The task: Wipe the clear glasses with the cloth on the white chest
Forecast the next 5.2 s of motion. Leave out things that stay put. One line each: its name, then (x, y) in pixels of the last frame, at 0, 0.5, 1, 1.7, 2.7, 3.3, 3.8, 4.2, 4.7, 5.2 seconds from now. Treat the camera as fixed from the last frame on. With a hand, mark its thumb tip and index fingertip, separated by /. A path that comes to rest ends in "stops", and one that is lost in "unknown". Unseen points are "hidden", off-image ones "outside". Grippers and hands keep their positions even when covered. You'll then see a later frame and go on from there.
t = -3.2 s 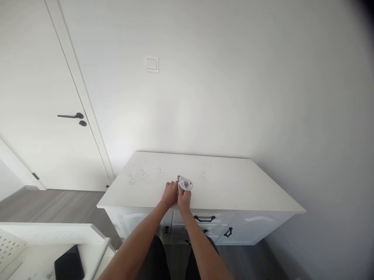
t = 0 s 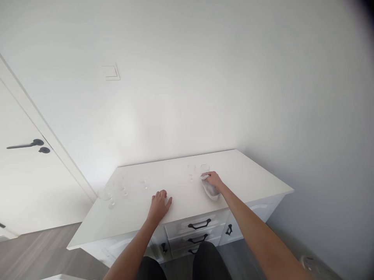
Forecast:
white-grey cloth: (210, 189) (208, 187) (213, 193) (191, 199) (191, 198) (191, 197) (192, 198) (192, 196) (159, 206) (155, 200)
clear stemmed glass: (144, 183) (144, 183) (144, 183) (144, 183) (156, 189) (165, 197) (164, 197) (166, 196) (164, 199) (165, 200)
left hand: (169, 198)/(167, 198) (169, 198)/(167, 198) (168, 197)/(167, 198) (147, 192)/(142, 194) (158, 198)/(158, 200) (168, 208)/(166, 196) (170, 208)/(167, 196) (169, 207)/(167, 196) (169, 210)/(168, 197) (169, 207)/(168, 200)
right hand: (203, 179)/(201, 175) (201, 177)/(199, 174) (207, 181)/(206, 178) (195, 200)/(191, 191) (195, 200)/(193, 191) (196, 200)/(193, 191) (195, 200)/(193, 191) (191, 195)/(192, 193) (166, 203)/(157, 197) (158, 205)/(147, 197)

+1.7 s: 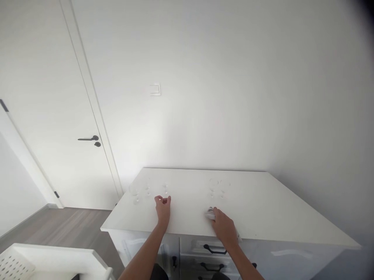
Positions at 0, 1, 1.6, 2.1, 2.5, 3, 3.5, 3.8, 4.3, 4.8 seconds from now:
white-grey cloth: (210, 215) (211, 214) (210, 213) (212, 214) (213, 212) (181, 213) (177, 205) (178, 205) (177, 208) (180, 202)
clear stemmed glass: (165, 189) (177, 195) (184, 205) stops
left hand: (169, 195)/(164, 196) (177, 204)/(178, 206) (186, 217)/(184, 205) (188, 217)/(186, 204) (188, 217)/(187, 205) (188, 220)/(187, 206) (188, 217)/(186, 209) (186, 215)/(186, 211) (187, 216)/(187, 207) (186, 215)/(186, 206)
right hand: (215, 218)/(212, 207) (215, 217)/(213, 207) (216, 217)/(213, 207) (215, 217)/(213, 207) (212, 210)/(213, 208) (188, 211)/(179, 203) (180, 211)/(170, 200) (183, 210)/(173, 202) (177, 209)/(177, 206) (180, 209)/(180, 204)

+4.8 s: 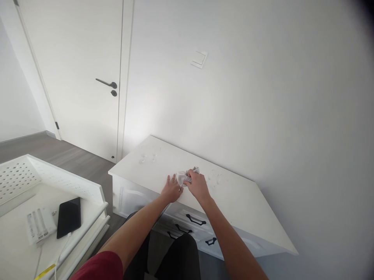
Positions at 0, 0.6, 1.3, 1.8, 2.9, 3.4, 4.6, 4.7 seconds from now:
right hand: (185, 183)/(186, 179) (189, 175)/(187, 173) (187, 181)/(183, 183) (187, 178)/(187, 180) (187, 184)/(183, 178) (187, 183)/(184, 178) (183, 182)/(177, 177) (182, 180)/(178, 179)

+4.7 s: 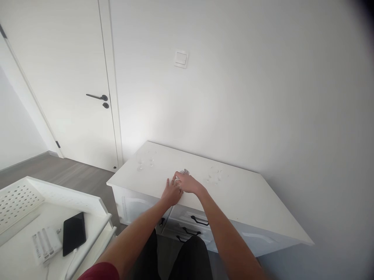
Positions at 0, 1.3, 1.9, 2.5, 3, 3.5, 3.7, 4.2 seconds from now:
white-grey cloth: (182, 174) (200, 169) (183, 181) (181, 181) (181, 183) (178, 181) (175, 181) (173, 182)
right hand: (179, 181)/(175, 181) (198, 169)/(204, 162) (184, 178)/(181, 177) (183, 179)/(180, 178) (182, 178)/(182, 180) (176, 182)/(182, 174) (176, 182)/(177, 177) (174, 181)/(175, 180)

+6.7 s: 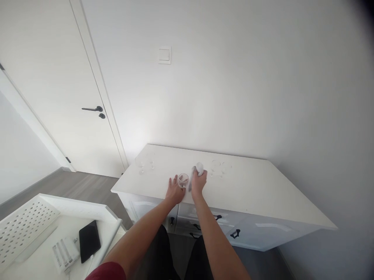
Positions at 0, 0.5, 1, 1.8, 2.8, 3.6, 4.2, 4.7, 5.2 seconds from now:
white-grey cloth: (198, 171) (187, 184) (193, 189) (180, 199) (188, 231) (196, 207) (195, 213) (188, 238) (192, 223)
clear stemmed glass: (183, 181) (181, 181) (182, 180) (180, 182) (186, 195) (181, 209) (187, 220) (186, 249) (178, 235)
left hand: (184, 188)/(187, 178) (184, 192)/(187, 178) (184, 188)/(187, 178) (180, 190)/(186, 179) (192, 193)/(192, 183) (173, 199)/(174, 199) (174, 211)/(180, 208) unknown
right hand: (195, 168)/(193, 169) (188, 183)/(187, 176) (197, 181)/(197, 181) (179, 190)/(182, 178) (189, 204)/(180, 211) (202, 211)/(206, 199) (196, 222)/(196, 202) (191, 253)/(193, 222) (202, 221)/(190, 223)

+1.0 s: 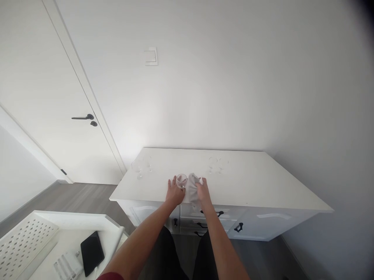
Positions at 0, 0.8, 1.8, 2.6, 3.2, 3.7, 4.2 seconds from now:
white-grey cloth: (192, 189) (181, 201) (190, 233) (196, 208) (195, 214) (190, 241) (193, 224)
clear stemmed glass: (181, 181) (180, 183) (184, 196) (181, 211) (188, 222) (188, 251) (180, 238)
left hand: (184, 189)/(187, 178) (180, 191)/(186, 179) (190, 193)/(190, 183) (172, 202)/(174, 202) (174, 214)/(181, 210) unknown
right hand: (196, 180)/(196, 181) (179, 191)/(181, 179) (188, 206)/(180, 213) (202, 211)/(206, 198) (196, 223)/(196, 202) (193, 256)/(193, 223) (202, 221)/(191, 225)

